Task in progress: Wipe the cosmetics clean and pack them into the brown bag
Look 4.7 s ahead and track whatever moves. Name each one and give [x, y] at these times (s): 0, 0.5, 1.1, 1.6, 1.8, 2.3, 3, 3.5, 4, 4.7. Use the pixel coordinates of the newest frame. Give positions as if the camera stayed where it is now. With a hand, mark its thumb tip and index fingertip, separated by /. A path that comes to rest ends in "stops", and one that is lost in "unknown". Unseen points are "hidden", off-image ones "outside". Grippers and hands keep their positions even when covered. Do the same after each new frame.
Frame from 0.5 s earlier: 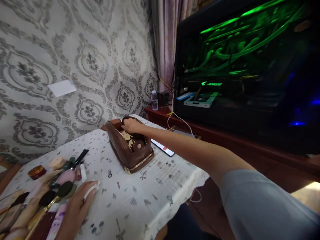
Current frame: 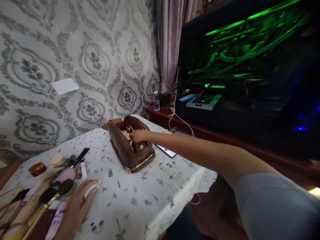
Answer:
white wipe: [93, 189] [92, 188] [92, 188] [92, 189] [92, 188] [86, 182] hidden hidden hidden hidden
cream tube with white cap: hidden hidden [48, 175] [48, 175] [48, 175] [48, 175] [47, 171] [53, 169] [78, 180] [58, 210]
left hand: [96, 189]/[98, 183] [95, 189]/[99, 182] [94, 189]/[99, 183] [94, 188]/[99, 183] [94, 188]/[100, 183] [84, 185]/[90, 179] [41, 177]/[50, 163] [54, 172]/[59, 165] [77, 184]/[83, 171] [3, 193]/outside

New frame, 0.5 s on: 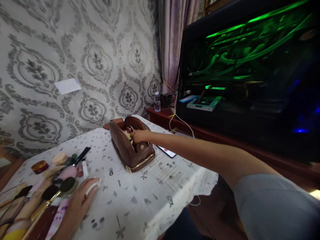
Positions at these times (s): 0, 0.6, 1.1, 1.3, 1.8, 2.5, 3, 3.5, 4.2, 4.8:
white wipe: [94, 186] [94, 186] [93, 187] [93, 186] [88, 180] hidden hidden hidden hidden hidden
square gold compact with glittery lid: [13, 194] [13, 194] [13, 194] [13, 194] [13, 194] [13, 194] [13, 194] [13, 194] [13, 192] [47, 176]
cream tube with white cap: hidden [51, 172] [51, 172] [51, 172] [51, 172] [50, 169] [55, 167] [79, 179] [58, 207] [67, 201]
left hand: [96, 187]/[100, 181] [96, 187]/[100, 181] [95, 186]/[100, 181] [96, 186]/[101, 182] [86, 183]/[92, 177] [44, 175]/[53, 161] [56, 170]/[61, 163] [79, 181]/[85, 169] [8, 189]/[4, 190] unknown

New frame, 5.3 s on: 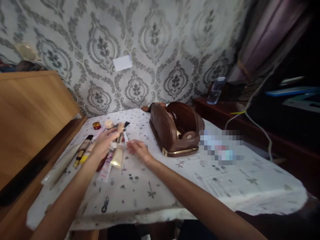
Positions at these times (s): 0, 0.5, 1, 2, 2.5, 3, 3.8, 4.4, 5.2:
white wipe: [114, 145] [132, 150] [129, 146] [137, 148] [129, 147] [130, 147] [132, 147] [138, 149] [134, 147]
square gold compact with glittery lid: [120, 130] [139, 150] [135, 150] [140, 153] [137, 149] [138, 145] [140, 142] [141, 142] [140, 151]
left hand: [120, 132]/[120, 129] [135, 151]/[134, 138] [128, 148]/[132, 144] [137, 152]/[145, 148] [129, 148]/[135, 143] [128, 149]/[133, 142] [129, 150]/[136, 143] [133, 154]/[142, 147] [137, 153]/[144, 144]
right hand: [129, 140]/[127, 144] [140, 144]/[137, 143] [144, 138]/[138, 142] [140, 144]/[138, 144] [141, 146]/[141, 142] [144, 142]/[143, 137] [146, 140]/[147, 137] [147, 140]/[148, 136] [142, 141]/[138, 142]

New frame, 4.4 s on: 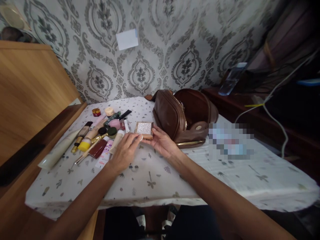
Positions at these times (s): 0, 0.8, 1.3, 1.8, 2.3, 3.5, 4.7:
white wipe: [140, 137] [136, 135] [134, 134] [134, 134] [130, 133] [131, 137] [127, 135]
square gold compact with glittery lid: [145, 130] [143, 140] [138, 141] [143, 132] [144, 140] [146, 134] [137, 134]
left hand: [135, 143]/[144, 135] [140, 142]/[148, 133] [129, 136]/[137, 128] [131, 135]/[136, 127] [128, 133]/[129, 128] [134, 135]/[135, 126] [139, 143]/[129, 120]
right hand: [150, 129]/[152, 125] [146, 129]/[141, 130] [140, 138]/[141, 131] [149, 128]/[150, 127] [145, 132]/[142, 133] [148, 129]/[146, 127] [143, 136]/[142, 129]

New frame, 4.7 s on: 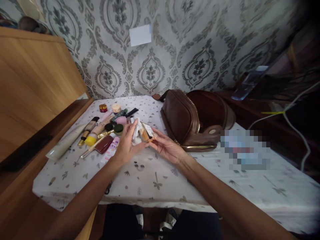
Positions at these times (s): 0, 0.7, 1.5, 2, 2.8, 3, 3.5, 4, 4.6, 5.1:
white wipe: [137, 133] [134, 134] [150, 137] [150, 135] [148, 132] [142, 130] [145, 131] [148, 134] [155, 139] [148, 135]
square gold compact with glittery lid: [146, 133] [147, 137] [148, 128] [150, 139] [151, 139] [151, 137] [156, 130] [158, 127] [154, 129] [149, 141]
left hand: [148, 142]/[139, 118] [138, 132]/[141, 125] [145, 144]/[156, 134] [145, 144]/[155, 131] [141, 140]/[148, 126] [138, 136]/[143, 124] [140, 137]/[147, 126] [142, 140]/[151, 128] [145, 145]/[159, 133] [142, 141]/[152, 127]
right hand: [152, 136]/[150, 128] [151, 137]/[154, 136] [154, 131]/[155, 130] [154, 136]/[148, 137] [154, 138]/[148, 138] [158, 136]/[151, 136] [165, 127]/[153, 129] [167, 122]/[155, 126] [163, 128]/[153, 131] [151, 140]/[145, 131]

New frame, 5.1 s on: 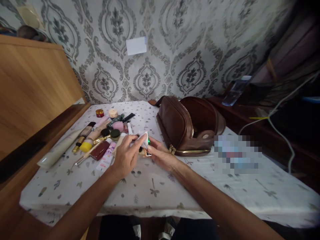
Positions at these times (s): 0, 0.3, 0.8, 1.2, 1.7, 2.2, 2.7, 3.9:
white wipe: [145, 140] [142, 136] [139, 135] [140, 135] [148, 144] [140, 135] [145, 139] [139, 141]
square gold compact with glittery lid: [145, 147] [144, 145] [151, 134] [143, 145] [146, 135] [151, 134] [154, 136] [193, 96]
left hand: [138, 146]/[148, 133] [135, 143]/[143, 130] [135, 142]/[142, 130] [134, 143]/[142, 130] [140, 150]/[153, 139] [134, 143]/[142, 130] [138, 147]/[148, 133] [136, 144]/[142, 138]
right hand: [147, 146]/[141, 137] [147, 145]/[141, 140] [159, 134]/[153, 133] [149, 145]/[143, 140] [153, 138]/[150, 137] [159, 132]/[152, 132] [160, 129]/[152, 131] [190, 96]/[193, 95]

